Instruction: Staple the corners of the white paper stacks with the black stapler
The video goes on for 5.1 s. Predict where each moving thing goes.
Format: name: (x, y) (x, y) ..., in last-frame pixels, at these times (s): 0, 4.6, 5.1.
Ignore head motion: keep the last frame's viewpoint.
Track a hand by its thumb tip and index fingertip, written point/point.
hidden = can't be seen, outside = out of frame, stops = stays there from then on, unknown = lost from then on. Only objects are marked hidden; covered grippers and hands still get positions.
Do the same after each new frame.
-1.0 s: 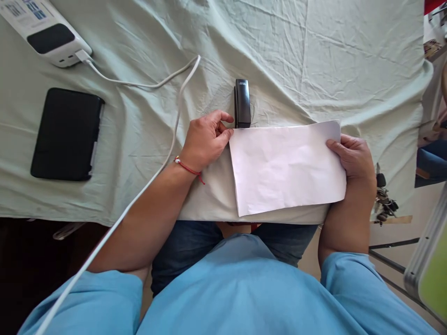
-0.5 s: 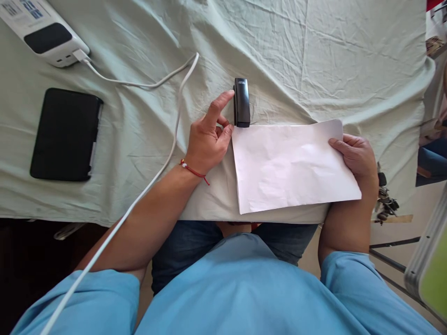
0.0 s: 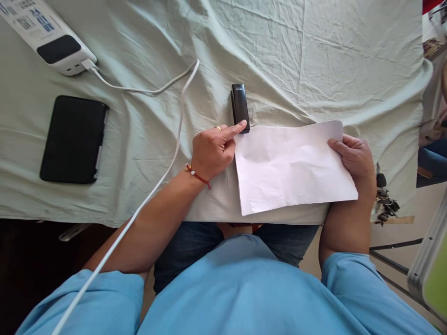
white paper stack: (293, 167) (280, 173) (282, 173)
left hand: (228, 139)/(245, 121) (233, 138)/(235, 143) (234, 138)/(235, 144)

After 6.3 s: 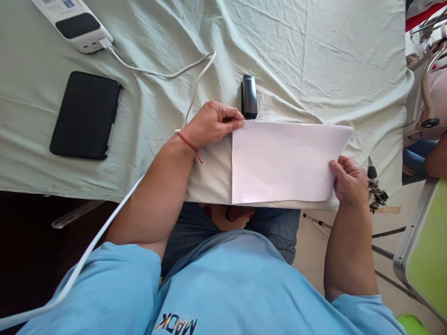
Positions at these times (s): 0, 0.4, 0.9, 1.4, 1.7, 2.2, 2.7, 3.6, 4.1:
white paper stack: (286, 162) (285, 165) (286, 166) (287, 164) (287, 167) (287, 168) (287, 164) (296, 156) (295, 156)
left hand: (244, 126)/(243, 128) (242, 132)/(242, 130) (245, 136)/(229, 138) (247, 133)/(231, 139) (245, 128)/(242, 129) (247, 124)/(232, 131) (249, 128)/(228, 134) (247, 148)/(240, 140) (247, 140)/(239, 143)
right hand: (327, 161)/(328, 158) (328, 163)/(329, 167) (330, 165)/(328, 172) (333, 166)/(330, 172) (334, 165)/(331, 173) (334, 165)/(333, 176) (335, 164)/(334, 178) (345, 165)/(336, 174) (343, 164)/(336, 173)

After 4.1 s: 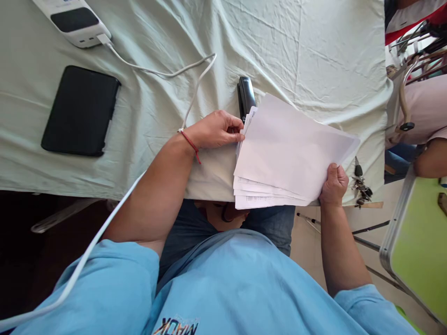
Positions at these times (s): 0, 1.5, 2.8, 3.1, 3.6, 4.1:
white paper stack: (291, 155) (281, 173) (282, 177) (293, 167) (287, 170) (284, 167)
left hand: (245, 139)/(238, 142) (248, 125)/(253, 124) (240, 142)/(242, 145) (245, 134)/(247, 132) (243, 136)/(233, 141) (240, 135)/(236, 139)
right hand: (334, 163)/(328, 172) (323, 167)/(324, 178) (326, 166)/(326, 173) (334, 165)/(333, 174) (334, 166)/(329, 175) (327, 165)/(324, 172)

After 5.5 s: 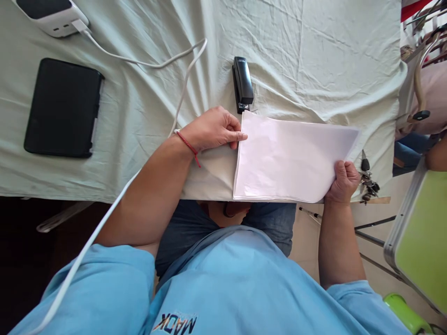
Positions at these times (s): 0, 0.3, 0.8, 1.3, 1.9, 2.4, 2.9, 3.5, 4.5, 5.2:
white paper stack: (291, 159) (293, 156) (290, 156) (292, 166) (293, 161) (282, 157) (277, 149) (281, 149) (292, 128) (291, 101)
black stapler: (242, 83) (242, 83) (242, 83) (242, 83) (242, 83) (242, 83) (242, 83) (241, 84) (241, 72) (241, 72)
left hand: (244, 138)/(236, 146) (242, 136)/(236, 145) (242, 130)/(239, 135) (241, 126)/(251, 129) (242, 123)/(244, 130) (233, 117)/(236, 122) (229, 106)/(235, 101) (231, 100)/(242, 91) (239, 74)/(230, 113) (252, 103)/(233, 107)
right hand: (339, 159)/(337, 169) (341, 160)/(337, 170) (340, 159)/(336, 166) (338, 159)/(336, 168) (340, 150)/(339, 158) (317, 134)/(319, 136) (315, 124)/(317, 129) (320, 121)/(320, 128) (344, 119)/(338, 121) (327, 120)/(327, 122)

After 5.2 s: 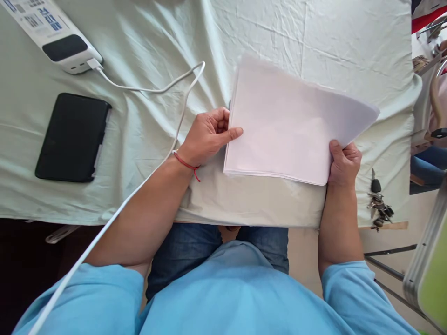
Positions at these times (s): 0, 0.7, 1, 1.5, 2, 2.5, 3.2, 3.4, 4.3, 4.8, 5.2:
white paper stack: (291, 124) (299, 116) (304, 109) (307, 108) (310, 102) (305, 114) (286, 164) (292, 150) (282, 193) (288, 148) (282, 184)
left hand: (248, 131)/(231, 130) (254, 130)/(223, 148) (253, 141)/(231, 151) (251, 147)/(237, 151) (247, 149)/(234, 149) (247, 117)/(230, 143) (242, 168)/(233, 158) (242, 159)/(233, 155) (233, 163)/(233, 162) (236, 153)/(223, 160) (226, 143)/(232, 141)
right hand: (330, 141)/(331, 141) (339, 137)/(339, 138) (342, 137)/(341, 138) (345, 136)/(344, 139) (348, 137)/(347, 137) (344, 137)/(343, 136) (326, 174)/(339, 162) (337, 167)/(352, 154) unknown

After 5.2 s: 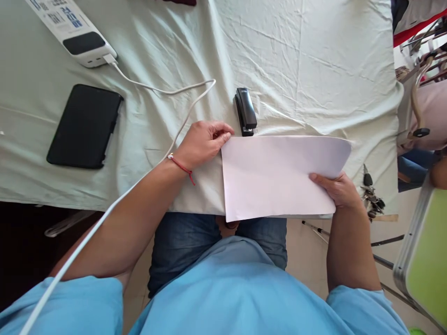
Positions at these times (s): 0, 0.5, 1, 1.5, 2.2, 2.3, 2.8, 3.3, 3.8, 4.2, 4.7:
white paper stack: (282, 176) (283, 169) (287, 164) (289, 163) (287, 167) (286, 167) (282, 177) (274, 179) (278, 169) stops
black stapler: (245, 111) (245, 111) (245, 108) (244, 110) (243, 102) stops
left hand: (230, 136)/(235, 135) (231, 133)/(237, 134) (231, 124)/(244, 116) (224, 137)/(246, 120) (235, 123)/(250, 113) (233, 123)/(246, 109) (238, 114)/(235, 125) (238, 139)/(234, 142) (240, 142)/(224, 141) (240, 140)/(232, 139) (237, 129)/(234, 135)
right hand: (308, 176)/(312, 172) (312, 158)/(314, 161) (317, 154)/(318, 157) (322, 153)/(320, 153) (321, 154)/(320, 153) (321, 154)/(320, 153) (322, 165)/(322, 163) (316, 178)/(317, 190) (321, 178)/(322, 191) (323, 178)/(321, 189) (322, 177)/(319, 184)

